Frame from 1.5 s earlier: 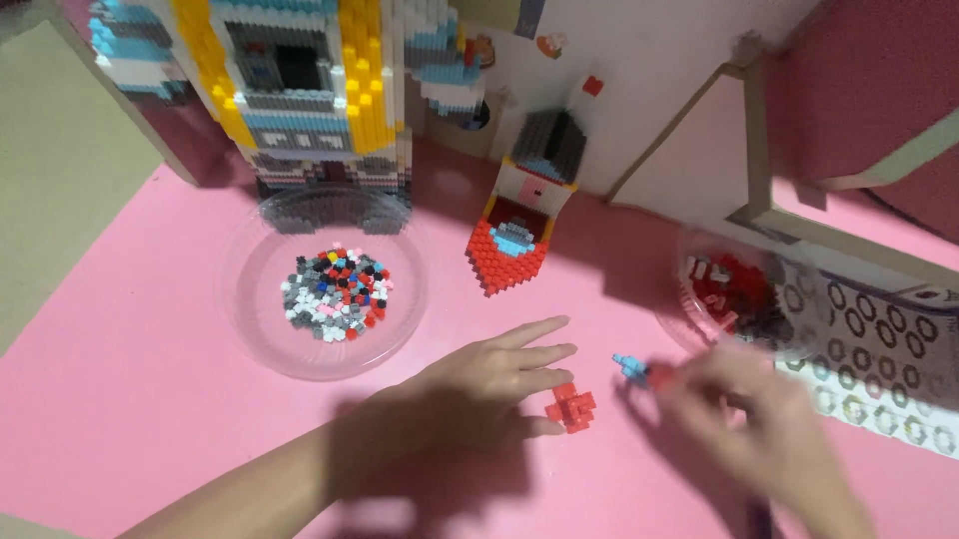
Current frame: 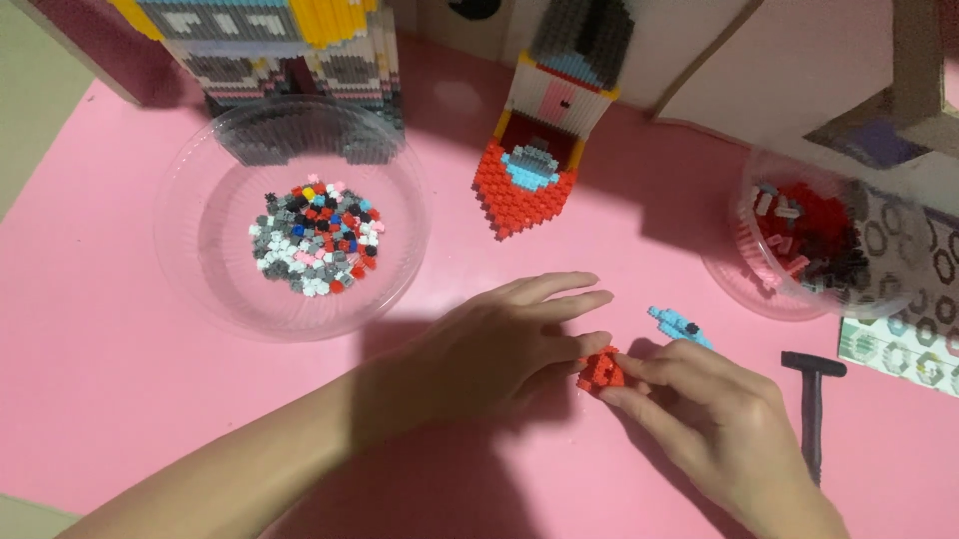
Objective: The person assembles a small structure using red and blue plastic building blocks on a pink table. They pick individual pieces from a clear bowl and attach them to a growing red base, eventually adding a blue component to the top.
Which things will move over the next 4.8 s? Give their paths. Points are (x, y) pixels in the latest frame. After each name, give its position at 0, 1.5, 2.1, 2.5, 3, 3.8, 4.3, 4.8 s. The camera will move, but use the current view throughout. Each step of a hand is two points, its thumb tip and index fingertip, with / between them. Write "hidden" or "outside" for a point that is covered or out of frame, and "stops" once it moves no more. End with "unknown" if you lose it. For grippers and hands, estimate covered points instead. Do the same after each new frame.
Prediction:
red cross-shaped block assembly: (601, 371) (629, 407) (617, 389) (622, 387) (622, 381) (647, 407) (657, 358) (652, 370)
left hand: (588, 360)/(599, 341) (623, 416)/(631, 383) (582, 376)/(640, 354) (602, 382)/(634, 356) (614, 384)/(632, 358) (625, 435)/(661, 391) (611, 380)/(598, 250) (604, 368)/(626, 346)
right hand: (614, 402)/(624, 374) (652, 388)/(619, 382) (622, 406)/(649, 364) (624, 402)/(649, 360) (633, 378)/(637, 356) (605, 427)/(639, 349) (646, 398)/(688, 359) (645, 399)/(683, 359)

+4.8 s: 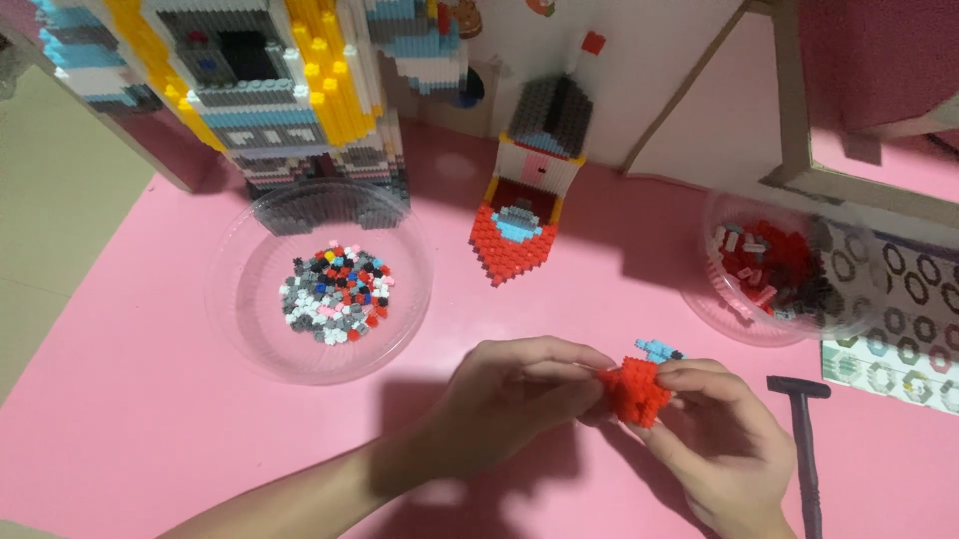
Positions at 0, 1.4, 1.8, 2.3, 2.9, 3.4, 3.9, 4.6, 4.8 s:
red cross-shaped block assembly: (637, 392) (626, 382) (635, 387) (626, 387) (591, 388) (589, 383) (596, 390) stops
left hand: (590, 390)/(610, 371) (574, 351)/(606, 388) (583, 375)/(605, 390) (588, 371)/(589, 415) (580, 410)/(600, 379) (573, 410)/(588, 363) (582, 426)/(570, 377) (583, 408)/(578, 387) (588, 408)/(585, 390)
right hand: (639, 423)/(668, 383) (620, 416)/(644, 371) (633, 421)/(644, 373) (625, 419)/(634, 369) (607, 413)/(604, 372) (625, 401)/(613, 362) (631, 387)/(616, 364) (651, 385)/(635, 376) (796, 333)/(781, 318)

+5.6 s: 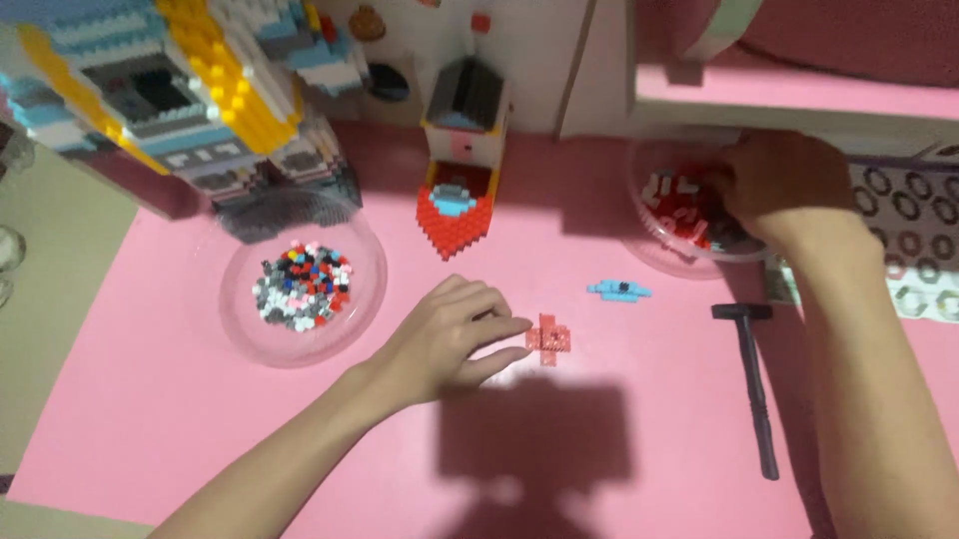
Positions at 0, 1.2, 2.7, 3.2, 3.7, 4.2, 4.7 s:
right hand: (706, 172)/(727, 176) (730, 174)/(711, 176) (599, 349)/(594, 346) (594, 363)/(583, 330) (597, 361)/(587, 351) (586, 366)/(587, 343) (583, 381)/(597, 370)

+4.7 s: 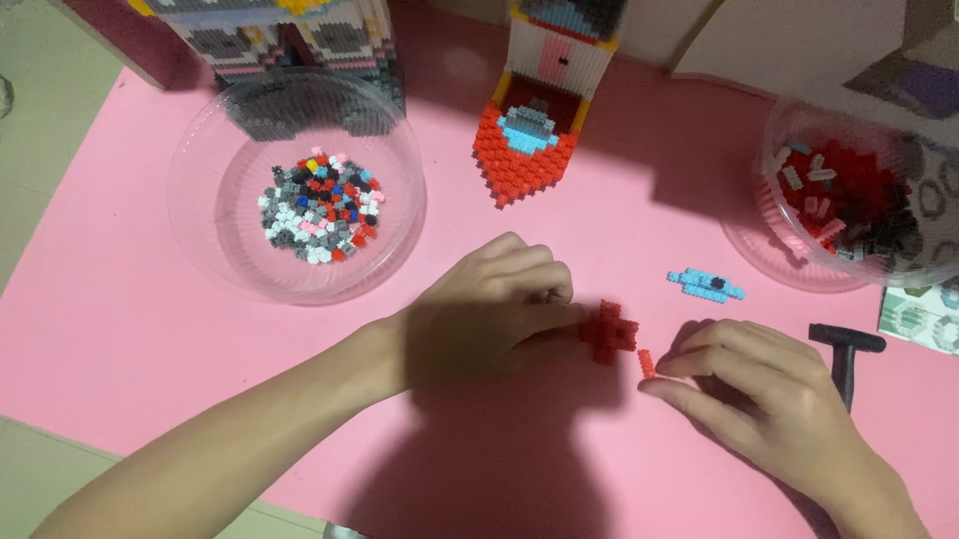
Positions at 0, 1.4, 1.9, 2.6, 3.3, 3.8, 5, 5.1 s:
small red brick: (646, 364) (633, 367) (646, 362) (635, 340) (636, 338) (637, 338) hidden hidden
left hand: (584, 332)/(607, 322) (585, 332)/(614, 323) (589, 327)/(568, 331) (595, 349)/(573, 330) (586, 334)/(577, 329) (588, 340)/(573, 340) (587, 328)/(569, 349) (583, 340)/(567, 336)
right hand: (648, 391)/(667, 381) (636, 401)/(631, 361) (644, 388)/(647, 341) (640, 362)/(638, 328) (640, 357)/(637, 329) (640, 359)/(651, 345) (637, 367)/(650, 383) (639, 379)/(639, 344)

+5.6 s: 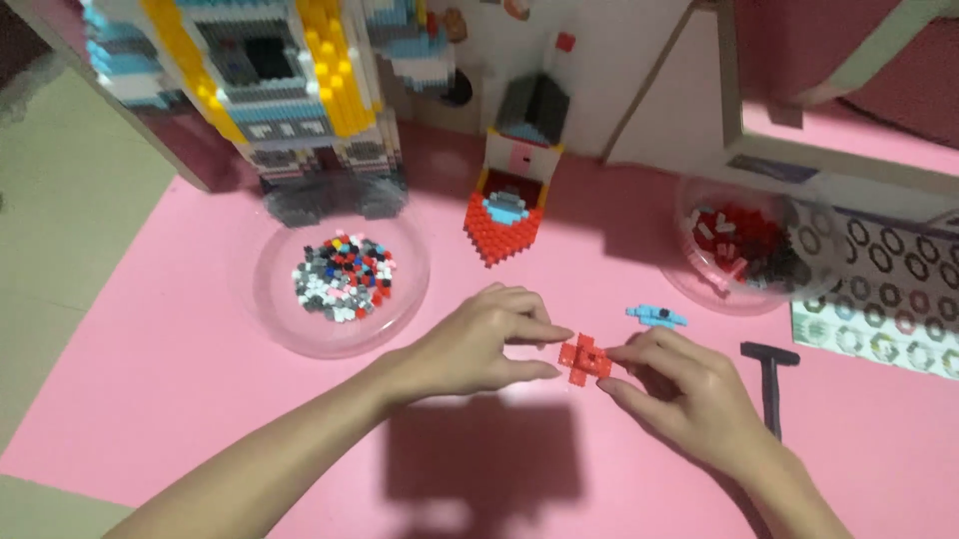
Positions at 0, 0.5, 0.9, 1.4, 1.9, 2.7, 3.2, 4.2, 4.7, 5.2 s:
red cross-shaped block assembly: (584, 359) (589, 377) (580, 393) (581, 376) stops
left hand: (557, 374)/(572, 340) (554, 391)/(572, 365) (558, 385)/(597, 331) (580, 408)/(575, 368) (576, 377)/(568, 355) (579, 375)/(565, 360) (572, 368)/(579, 352) (556, 355)/(579, 350) (571, 362)/(579, 353) (561, 353)/(565, 352)
right hand: (605, 383)/(603, 354) (607, 394)/(618, 373) (602, 402)/(606, 384) (784, 227)/(756, 211) (713, 224)/(724, 242) (713, 241)/(718, 240) (735, 235)/(716, 218) (733, 233)/(740, 245) (727, 241)/(758, 249) (701, 257)/(693, 251)

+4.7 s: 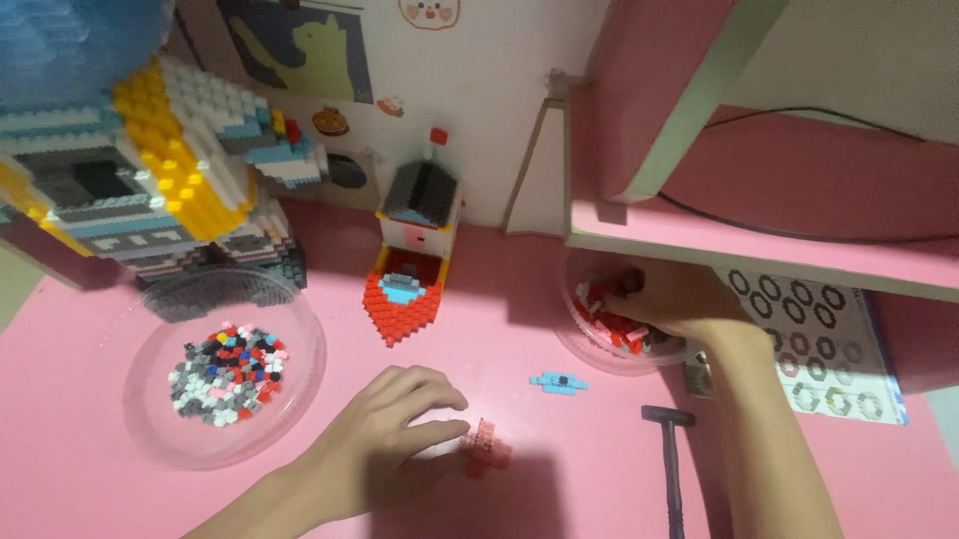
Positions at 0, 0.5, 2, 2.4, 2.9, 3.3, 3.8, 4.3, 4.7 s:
red cross-shaped block assembly: (484, 448) (484, 448) (472, 464) (473, 469) (468, 468) (468, 466) (466, 466) (455, 470) (425, 477)
small red brick: hidden hidden (510, 451) (507, 467) (503, 474) (478, 457) (479, 458) hidden hidden
small red brick: hidden (566, 305) (467, 390) (467, 390) (467, 390) (467, 390) (467, 390) (467, 390) (490, 419)
left hand: (459, 444)/(463, 436) (449, 436)/(452, 434) (455, 483)/(443, 457) (445, 485)/(454, 453) (452, 491)/(451, 455) (451, 485)/(455, 449) (447, 466)/(458, 446) (447, 482)/(431, 464) (426, 538)/(448, 430)
right hand: (608, 303)/(635, 309) (575, 327)/(571, 318) (513, 464)/(528, 467) (504, 486)/(537, 485) (515, 491)/(505, 469) (477, 474)/(474, 448) (487, 484)/(486, 462) (489, 414)/(480, 392) (485, 437)/(481, 421)

